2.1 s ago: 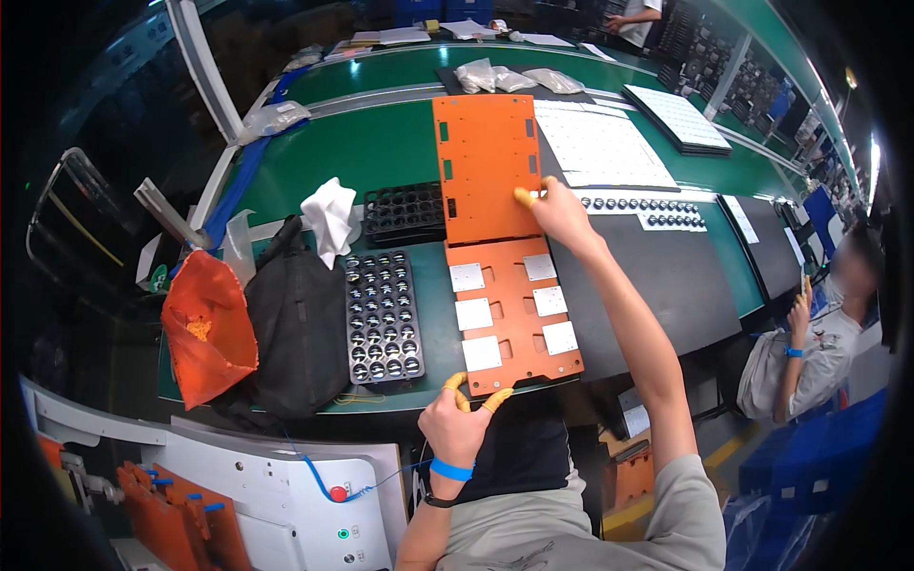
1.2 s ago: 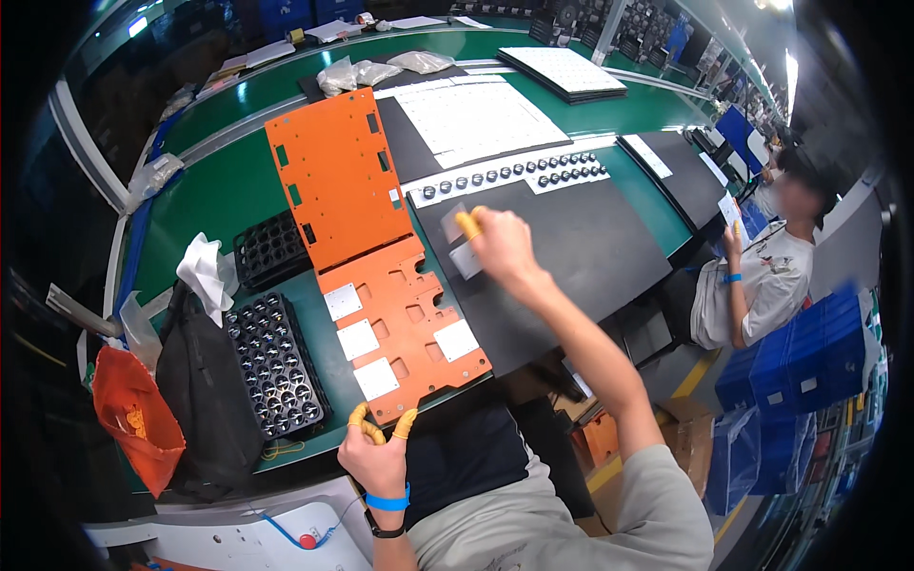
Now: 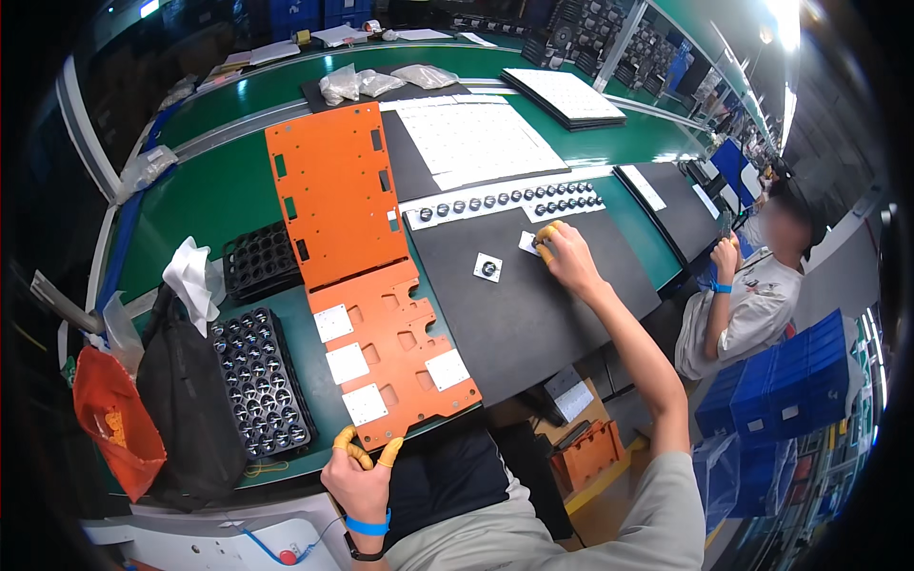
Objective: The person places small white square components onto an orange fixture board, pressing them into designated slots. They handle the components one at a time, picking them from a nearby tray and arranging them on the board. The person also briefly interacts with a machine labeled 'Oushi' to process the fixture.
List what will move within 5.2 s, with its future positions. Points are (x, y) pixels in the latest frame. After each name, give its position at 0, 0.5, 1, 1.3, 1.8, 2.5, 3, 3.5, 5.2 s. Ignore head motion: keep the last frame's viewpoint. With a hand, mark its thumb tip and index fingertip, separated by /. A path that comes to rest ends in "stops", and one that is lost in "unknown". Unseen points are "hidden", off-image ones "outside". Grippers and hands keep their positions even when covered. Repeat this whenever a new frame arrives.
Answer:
white square plate with black lens: (533, 244) (531, 229) (526, 219) stops
white square plate with black lens: (487, 267) (487, 267) (487, 267) (487, 267) (487, 267) (505, 242) (512, 222) (513, 219) (512, 215)
right hand: (540, 249)/(543, 240) (535, 231)/(535, 216) (528, 220)/(529, 205) (528, 218)/(529, 202) (529, 216)/(530, 199) (510, 249)/(510, 235) (521, 225)/(517, 211) (520, 223)/(517, 211) (485, 271)/(499, 275)

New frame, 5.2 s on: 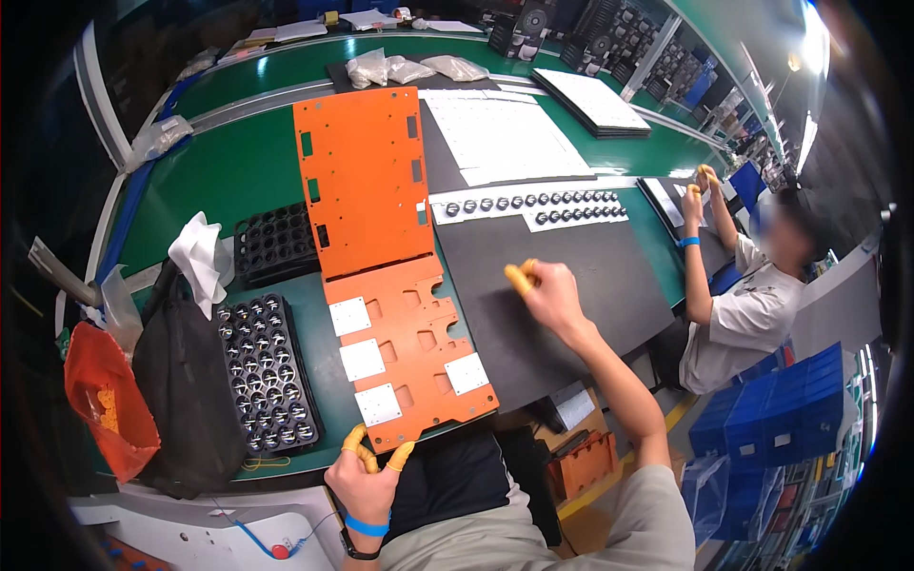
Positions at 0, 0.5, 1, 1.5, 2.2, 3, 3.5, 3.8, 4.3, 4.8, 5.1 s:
white square plate with black lens: (466, 373) (478, 357) (514, 269) (522, 237) (526, 227) stops
left hand: (409, 445)/(364, 430) (408, 446)/(363, 431) (410, 446)/(364, 430) (408, 445)/(363, 430) (408, 444)/(363, 431) (411, 446)/(365, 431) (411, 446)/(366, 432) (409, 446)/(365, 432) (409, 445)/(366, 430) (411, 444)/(362, 424) (374, 427)/(359, 430)
right hand: (508, 274)/(521, 279) (489, 353)/(505, 357) (541, 276)/(542, 258) (530, 243)/(533, 228) (532, 234)/(535, 217) (528, 215)/(531, 201) (534, 204)/(520, 196) (535, 206)/(520, 200) (535, 203)/(520, 189) (437, 337)/(456, 330) (352, 374)/(382, 359)

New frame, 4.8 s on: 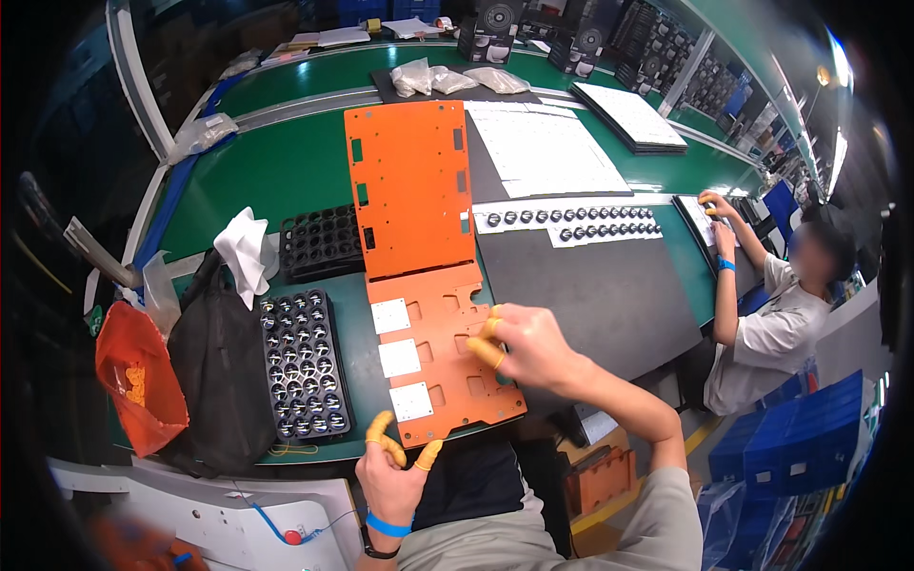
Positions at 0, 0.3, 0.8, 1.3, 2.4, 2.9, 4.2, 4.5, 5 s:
white square plate with black lens: (398, 357) (398, 357) (469, 327) (532, 297) (543, 241) (547, 237) hidden hidden hidden
white square plate with black lens: (410, 401) (410, 401) (414, 394) (418, 387) (474, 377) (475, 379) (543, 243) (535, 243) (533, 238)
left hand: (438, 443)/(391, 420) (404, 423)/(388, 425) (397, 412)/(381, 415) (413, 397)/(402, 405) (466, 384)/(452, 390) (468, 390)/(453, 393) (430, 339)/(390, 312) (402, 333)/(373, 320) (384, 332)/(372, 327)
right hand: (472, 340)/(490, 335) (387, 371)/(417, 359) (378, 365)/(393, 361) (540, 293)/(539, 303) (544, 243)/(556, 233) (548, 240)/(561, 234) (544, 251)/(548, 235) (535, 246)/(537, 232) (531, 240)/(536, 224)

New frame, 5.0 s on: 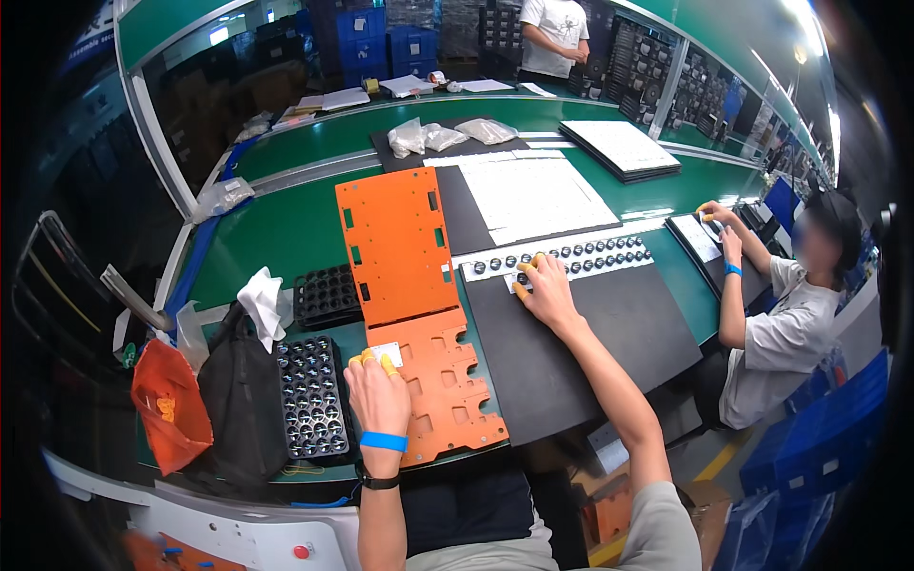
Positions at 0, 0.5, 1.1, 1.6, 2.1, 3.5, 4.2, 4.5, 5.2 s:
white square plate with black lens: (386, 355) (383, 355) (461, 366) (497, 297) (501, 287) (495, 275) stops
left hand: (384, 372)/(374, 368) (371, 362)/(362, 361) (438, 360)/(459, 349) (427, 363)/(438, 346) (476, 378)/(465, 351) (486, 387)/(485, 369) (493, 390)/(492, 373) stops
right hand: (519, 283)/(522, 268) (531, 277)/(533, 260) (468, 375)/(469, 345) (506, 308)/(508, 290) (510, 290)/(512, 278) (484, 236)/(503, 224) (496, 233)/(505, 236) (485, 231)/(505, 230) (497, 225)/(502, 228)

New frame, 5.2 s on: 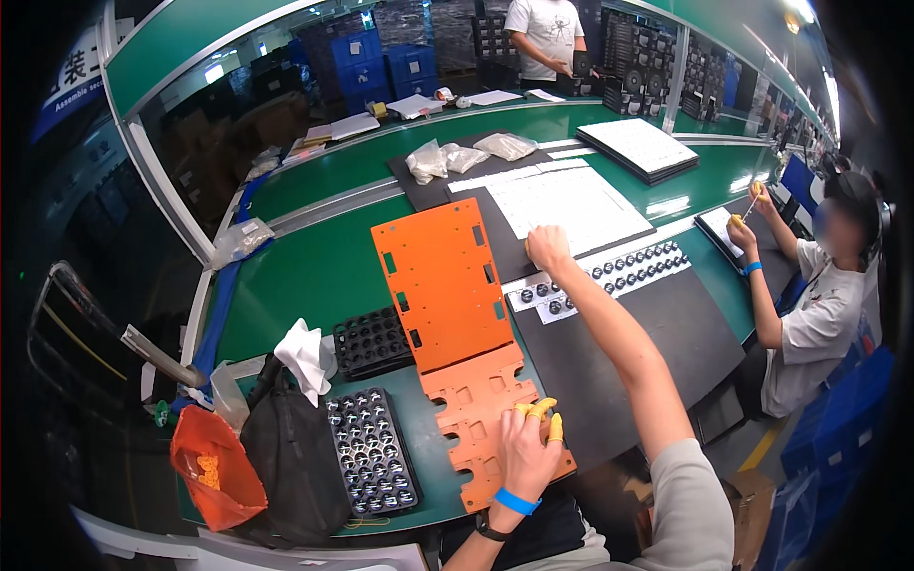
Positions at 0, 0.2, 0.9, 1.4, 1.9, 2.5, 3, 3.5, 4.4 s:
bunch of plain white square plates: (540, 253) (538, 238) (530, 363) (547, 370) (555, 369) (550, 366) (550, 368) (553, 363) (557, 364)
left hand: (554, 420)/(550, 404) (552, 416)/(532, 389) (524, 330)/(545, 324) (545, 334)/(569, 332) (555, 335)/(577, 334) (536, 338)/(562, 334) (543, 334)/(570, 339) (536, 328)/(571, 331) (547, 337)/(568, 328)
right hand: (532, 245)/(537, 248) (537, 240)/(543, 242) (551, 312)/(565, 307) (533, 264)/(548, 257) (542, 256)/(547, 257) (553, 323)/(553, 315) (555, 267)/(558, 256) (559, 278)/(555, 273) (547, 247)/(553, 247)

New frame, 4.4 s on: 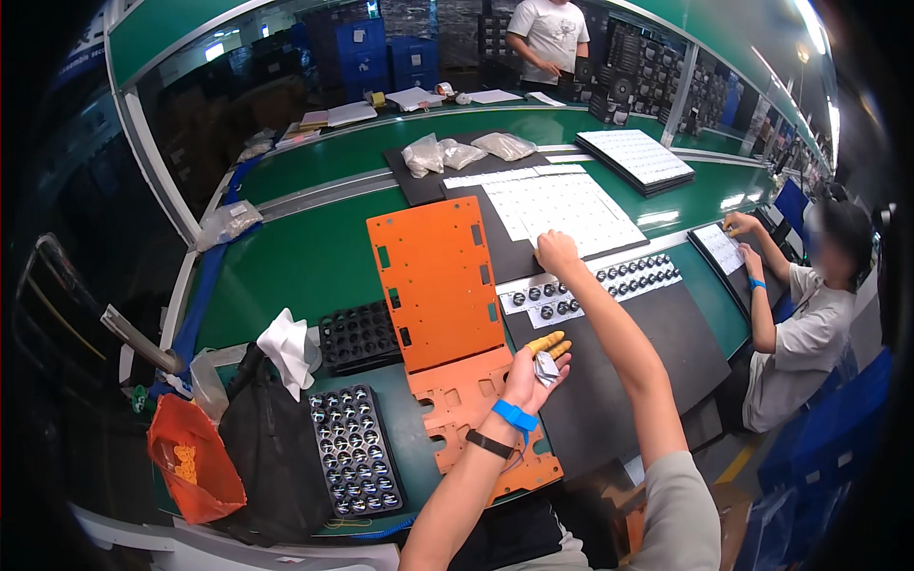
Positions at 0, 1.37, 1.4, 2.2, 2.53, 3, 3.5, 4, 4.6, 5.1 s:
left hand: (538, 341)/(559, 333) (528, 333)/(556, 334) (528, 333)/(556, 334) (539, 337)/(555, 351) (540, 339)/(556, 353) (542, 338)/(557, 352) stops
right hand: (541, 250)/(546, 251) (547, 289)/(536, 260) (551, 302)/(538, 271) (564, 253)/(570, 249) (568, 255)/(573, 250) (567, 253)/(567, 248) (576, 243)/(575, 242) (568, 237)/(569, 237) stops

